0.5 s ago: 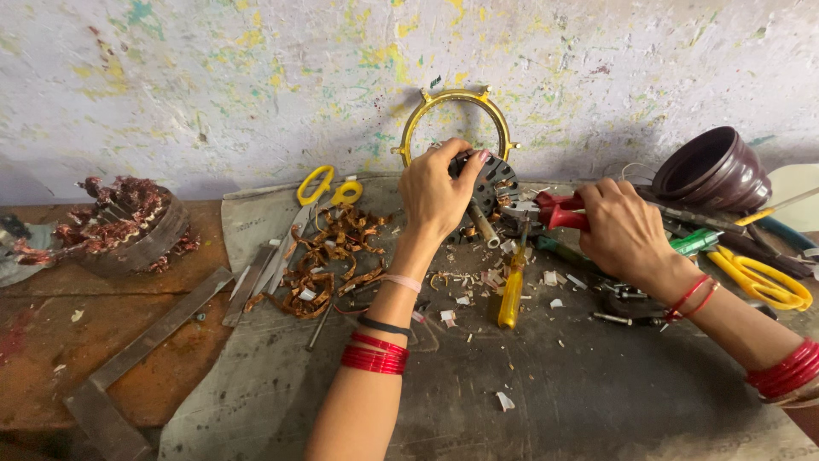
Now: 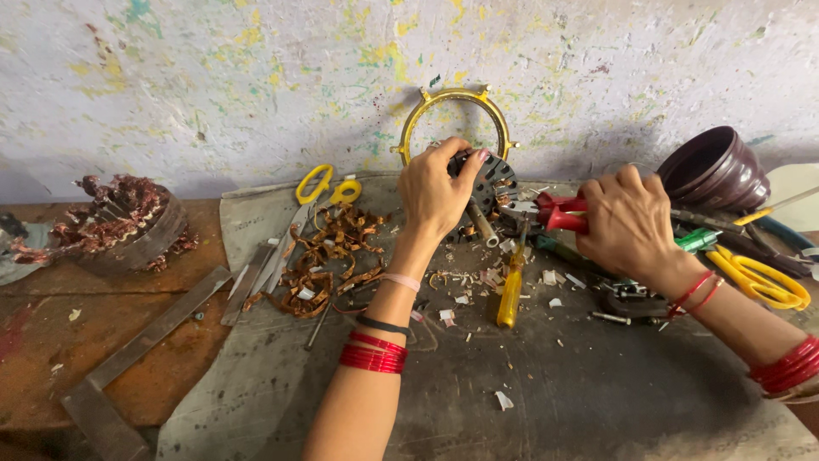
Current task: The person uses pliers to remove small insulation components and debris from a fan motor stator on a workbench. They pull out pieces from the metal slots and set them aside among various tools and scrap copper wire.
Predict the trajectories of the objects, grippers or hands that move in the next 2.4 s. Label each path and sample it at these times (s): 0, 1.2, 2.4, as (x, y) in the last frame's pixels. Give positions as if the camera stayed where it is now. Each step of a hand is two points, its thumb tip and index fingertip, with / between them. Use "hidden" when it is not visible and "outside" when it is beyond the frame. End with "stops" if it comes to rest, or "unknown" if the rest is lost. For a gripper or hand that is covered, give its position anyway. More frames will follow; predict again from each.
round slotted fan motor stator with shaft: (479, 192) (467, 207) (467, 207)
left hand: (484, 151)/(470, 152) (567, 221)/(583, 175) (570, 225)/(580, 201)
right hand: (578, 228)/(593, 201) (598, 236)/(597, 207) (592, 234)/(602, 218)

